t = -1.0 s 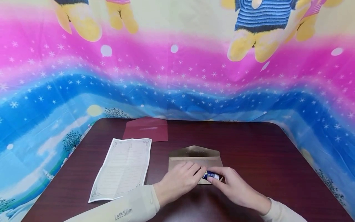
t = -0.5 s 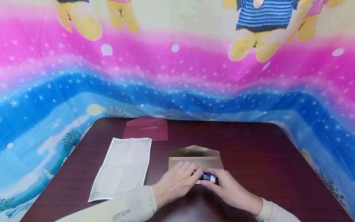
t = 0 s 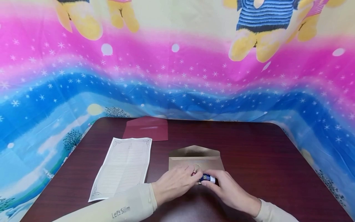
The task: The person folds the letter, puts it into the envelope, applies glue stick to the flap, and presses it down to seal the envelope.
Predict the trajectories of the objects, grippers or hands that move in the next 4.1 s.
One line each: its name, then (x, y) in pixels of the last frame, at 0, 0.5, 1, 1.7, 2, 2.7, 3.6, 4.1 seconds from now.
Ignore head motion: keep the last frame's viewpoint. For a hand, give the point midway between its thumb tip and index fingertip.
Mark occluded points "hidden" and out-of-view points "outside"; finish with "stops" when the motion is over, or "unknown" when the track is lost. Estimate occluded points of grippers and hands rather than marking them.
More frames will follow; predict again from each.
blue and white glue stick: (206, 178) (206, 181) (209, 170) (208, 171) (208, 171) (210, 167) (207, 162) (202, 158)
left hand: (200, 176) (202, 182) (182, 156) (166, 160) (163, 163) (173, 153) (190, 161) (197, 154)
right hand: (201, 181) (202, 182) (210, 173) (210, 174) (209, 173) (212, 171) (208, 166) (202, 163)

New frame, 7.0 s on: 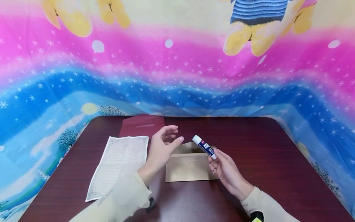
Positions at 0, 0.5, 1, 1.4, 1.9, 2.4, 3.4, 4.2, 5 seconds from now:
blue and white glue stick: (205, 147) (209, 147) (208, 148) (207, 147) (208, 147) (208, 147) (203, 146) (189, 149) (191, 149)
left hand: (183, 134) (178, 158) (178, 173) (179, 171) (179, 171) (179, 173) stops
right hand: (213, 151) (218, 150) (217, 149) (216, 148) (214, 145) (213, 146) (204, 146) (189, 149) (193, 150)

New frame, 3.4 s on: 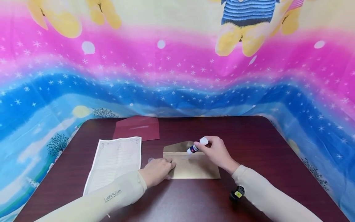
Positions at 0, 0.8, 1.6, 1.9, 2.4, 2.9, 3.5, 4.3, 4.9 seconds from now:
blue and white glue stick: (197, 146) (184, 150) (186, 150) (189, 149) (196, 148) (197, 147) (181, 148) (196, 148) (203, 146)
right hand: (199, 146) (184, 149) (187, 150) (191, 149) (197, 149) (197, 146) (180, 148) (196, 149) (204, 145)

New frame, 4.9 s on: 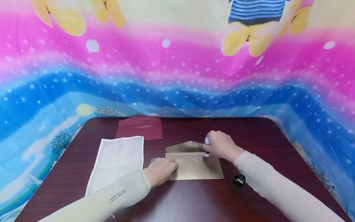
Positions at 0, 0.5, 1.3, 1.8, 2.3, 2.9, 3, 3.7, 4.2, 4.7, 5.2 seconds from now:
blue and white glue stick: (207, 147) (208, 144) (204, 150) (201, 150) (195, 154) (192, 162) (191, 162) (188, 160) (189, 158) (188, 159) (190, 156)
left hand: (175, 176) (175, 176) (178, 173) (190, 163) (193, 154) (194, 153) (194, 153) (188, 152) stops
right hand: (207, 147) (210, 146) (207, 151) (206, 152) (198, 157) (193, 169) (193, 172) (195, 175) (195, 174) (195, 173) (192, 163)

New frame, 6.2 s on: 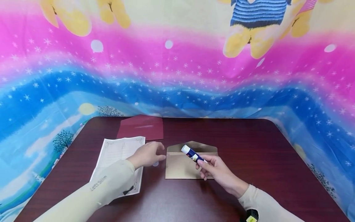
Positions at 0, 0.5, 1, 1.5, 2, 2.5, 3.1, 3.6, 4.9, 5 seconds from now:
blue and white glue stick: (193, 155) (193, 156) (194, 156) (197, 155) (199, 156) (199, 158) (196, 165) (195, 171) (191, 170) (191, 170)
clear plastic glue stick cap: (155, 163) (159, 160) (163, 156) (169, 154) (176, 153) (179, 154) (182, 161) (183, 169) (181, 168) (181, 167)
left hand: (166, 155) (157, 163) (166, 156) (173, 154) (180, 154) (180, 153) (185, 162) (184, 173) stops
right hand: (197, 161) (197, 163) (198, 163) (201, 162) (204, 164) (204, 160) (202, 167) (199, 172) (191, 172) (191, 172)

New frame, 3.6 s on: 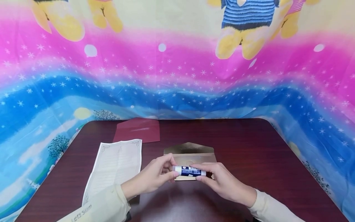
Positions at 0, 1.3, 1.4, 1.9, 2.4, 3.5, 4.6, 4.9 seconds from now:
blue and white glue stick: (190, 171) (187, 171) (187, 171) (191, 172) (208, 160) (243, 151) stops
clear plastic glue stick cap: (177, 170) (175, 169) (175, 168) (180, 167) (201, 152) (237, 142) stops
right hand: (195, 173) (187, 173) (186, 173) (191, 177) (209, 162) (243, 151) stops

